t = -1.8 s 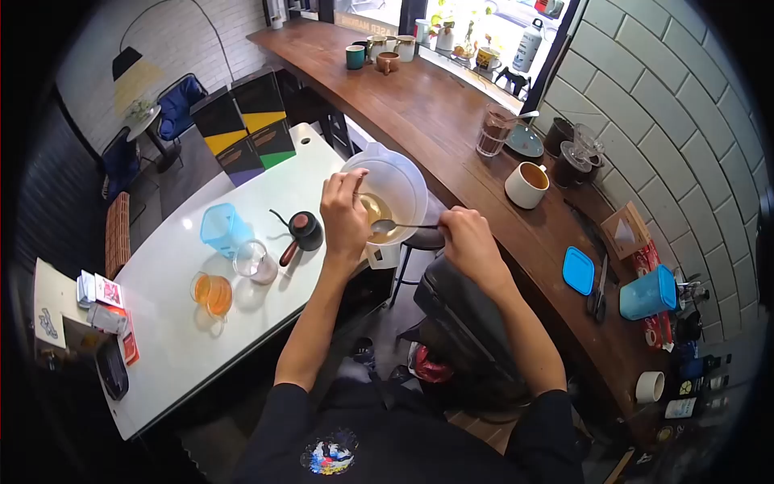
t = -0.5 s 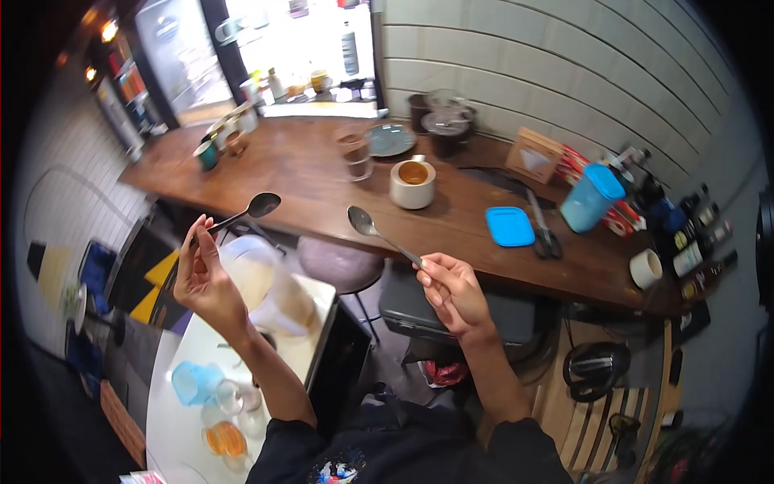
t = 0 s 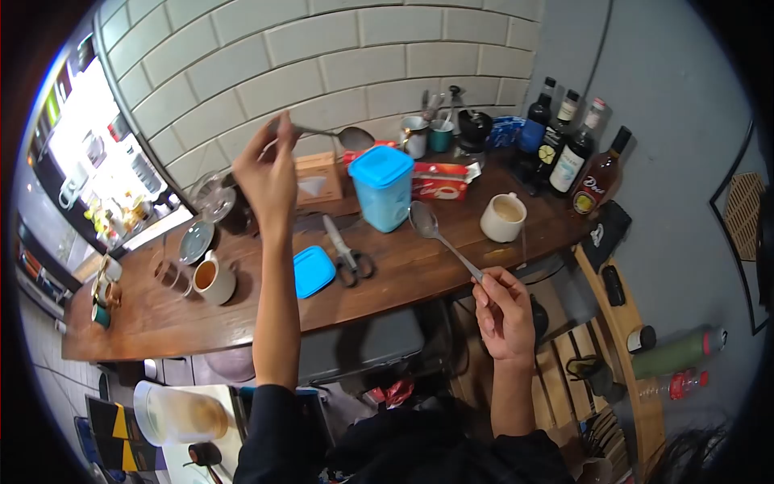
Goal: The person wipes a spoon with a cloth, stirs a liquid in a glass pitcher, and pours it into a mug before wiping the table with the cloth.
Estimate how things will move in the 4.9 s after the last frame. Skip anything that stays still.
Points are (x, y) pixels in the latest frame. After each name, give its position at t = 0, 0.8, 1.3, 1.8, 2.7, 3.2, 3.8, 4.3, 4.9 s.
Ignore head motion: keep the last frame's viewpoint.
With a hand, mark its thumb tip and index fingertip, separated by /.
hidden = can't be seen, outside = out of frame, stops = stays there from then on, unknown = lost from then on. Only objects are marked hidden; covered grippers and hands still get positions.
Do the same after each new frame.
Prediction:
long metal spoon: (445, 242) (536, 231) (542, 254) (537, 314) (581, 447) (593, 393) (593, 391) (589, 390) (596, 395)
long metal spoon: (330, 134) (402, 116) hidden hidden hidden hidden hidden hidden hidden
grey and olive-green cloth: (596, 376) (596, 376) (596, 376) (596, 376) (602, 381) (595, 385) (588, 406) stops
left hand: (285, 119)/(284, 114) (394, 94)/(390, 92) (410, 98)/(391, 94) (477, 175)/(474, 162) (591, 377)/(587, 367) (587, 370)/(588, 364) (579, 402)/(584, 398) (586, 403)/(587, 402) (587, 402)/(594, 400)
right hand: (487, 278)/(477, 280) (563, 259)/(554, 261) (562, 286)/(558, 287) (542, 356)/(538, 352) (560, 467)/(560, 465) (578, 410)/(574, 406) (583, 413)/(575, 415) (577, 417)/(576, 417) (584, 425)/(581, 427)

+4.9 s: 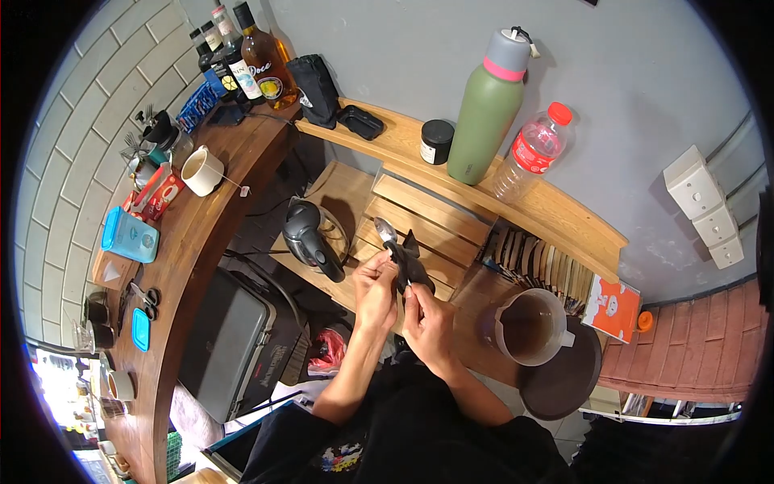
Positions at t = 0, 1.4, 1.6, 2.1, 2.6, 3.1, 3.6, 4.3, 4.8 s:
long metal spoon: (393, 246) (379, 273) (376, 277) (395, 310) (414, 320) (427, 325) (439, 327) (398, 305) (418, 328)
grey and olive-green cloth: (410, 266) (393, 292) (400, 293) (380, 296) (382, 273) (390, 326) (382, 325) (401, 296) (385, 299)
left hand: (397, 259)/(403, 251) (384, 286)/(385, 279) (376, 276)/(376, 274) (373, 274)/(371, 272) (384, 292)/(374, 283) (389, 308)/(375, 302) (364, 312)/(362, 304) (366, 292)/(383, 280) (385, 308)/(391, 296)
right hand: (409, 288)/(409, 292) (396, 320)/(394, 329) (392, 318)/(392, 323) (406, 330)/(408, 332) (430, 338)/(442, 346) (446, 338)/(463, 346) (475, 348)/(485, 354) (420, 337)/(426, 356) (436, 345)/(455, 354)

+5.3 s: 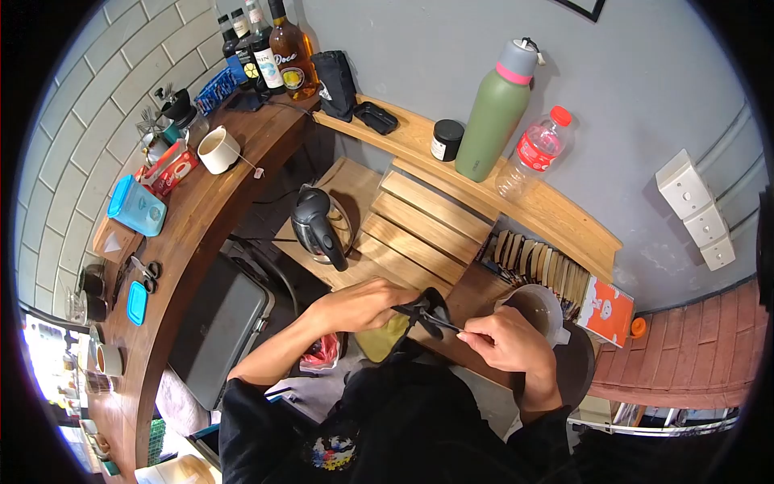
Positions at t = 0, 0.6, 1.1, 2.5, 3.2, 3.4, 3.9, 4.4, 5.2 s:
long metal spoon: (438, 322) (445, 309) (475, 269) (433, 258) (266, 458) outside outside outside outside
grey and olive-green cloth: (397, 325) (405, 308) (426, 224) (427, 217) (427, 217) (427, 217) hidden hidden hidden
left hand: (383, 312)/(413, 296) (404, 289)/(412, 273) (403, 183)/(414, 192) (407, 266)/(411, 262) (286, 483)/(290, 470) outside outside outside outside
right hand: (462, 334)/(477, 342) (458, 324)/(469, 335) (490, 306)/(488, 326) (437, 288)/(440, 313) (294, 464)/(313, 477) outside outside outside outside

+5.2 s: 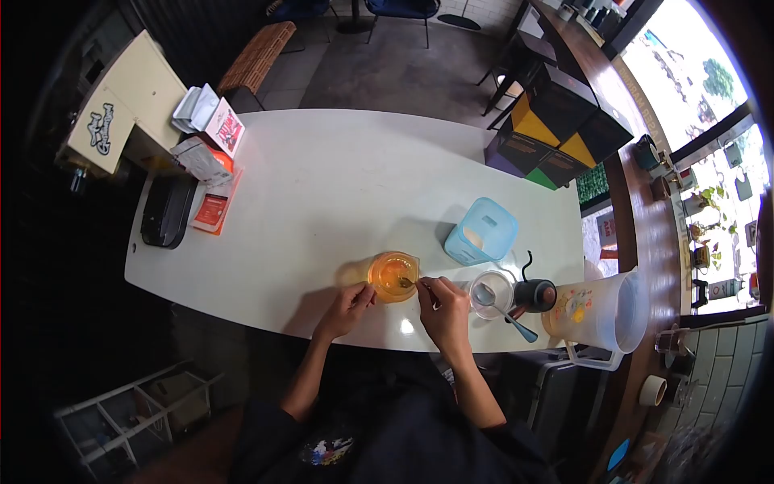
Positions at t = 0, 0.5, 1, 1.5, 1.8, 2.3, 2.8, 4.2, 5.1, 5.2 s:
long metal spoon: (411, 283) (406, 269) (390, 281) (397, 267) (404, 281) (392, 280) (390, 272) (408, 272) (395, 281) (405, 278)
left hand: (372, 288)/(370, 301) (369, 283)/(366, 297) (369, 282)/(367, 296) (369, 282)/(368, 295) (368, 282)/(366, 296) (368, 282)/(367, 296) (368, 281)/(367, 293) (371, 283)/(371, 265) (370, 285)/(378, 256) (371, 284)/(379, 255)
right hand: (421, 284)/(421, 281) (415, 281)/(417, 273) (400, 282)/(399, 278) (404, 276)/(403, 268) (411, 285)/(411, 278) (397, 283)/(396, 275) (397, 277)/(397, 270) (415, 277)/(414, 269) (403, 283)/(401, 276) (411, 281)/(410, 274)

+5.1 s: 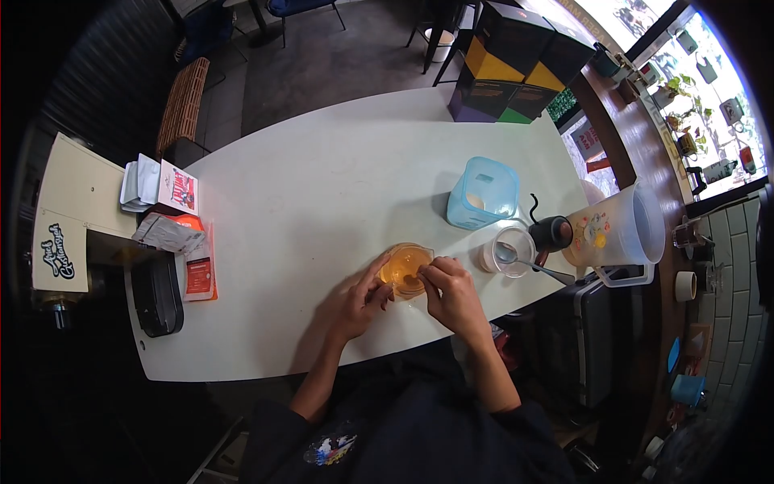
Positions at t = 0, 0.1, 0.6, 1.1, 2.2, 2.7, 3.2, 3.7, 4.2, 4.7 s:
long metal spoon: (416, 277) (424, 270) (419, 277) (414, 278) (416, 276) (415, 277) (410, 276) (412, 267) (415, 265) (416, 256)
right hand: (424, 276)/(420, 269) (431, 270)/(428, 264) (424, 278)/(421, 270) (423, 275)/(420, 268) (423, 272)/(421, 266) (425, 273)/(423, 267) (420, 274)/(418, 267) (420, 271)/(417, 264) (426, 263)/(424, 257) (425, 258)/(423, 252)

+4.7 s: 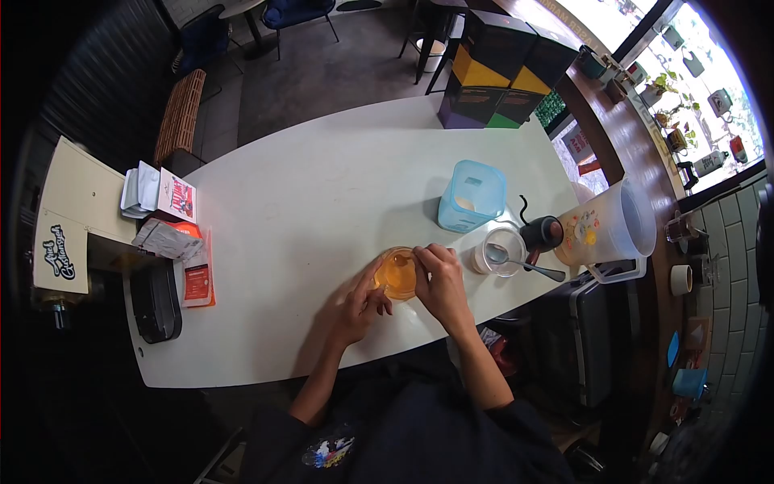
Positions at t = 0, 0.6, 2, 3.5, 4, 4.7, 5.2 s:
long metal spoon: (408, 258) (403, 261) (409, 281) (417, 270) (416, 269) (408, 275) (407, 279)
left hand: (383, 289)/(381, 260) (383, 289)/(381, 260) (383, 289)/(380, 259) (389, 298)/(380, 264) (403, 301)/(382, 259) (415, 286)/(390, 254) (415, 291)/(394, 253)
right hand: (416, 259)/(415, 254) (411, 263)/(409, 257) (419, 273)/(416, 269) (430, 267)/(431, 263) (430, 272)/(431, 264) (457, 298)/(461, 286) (545, 294)/(547, 302)

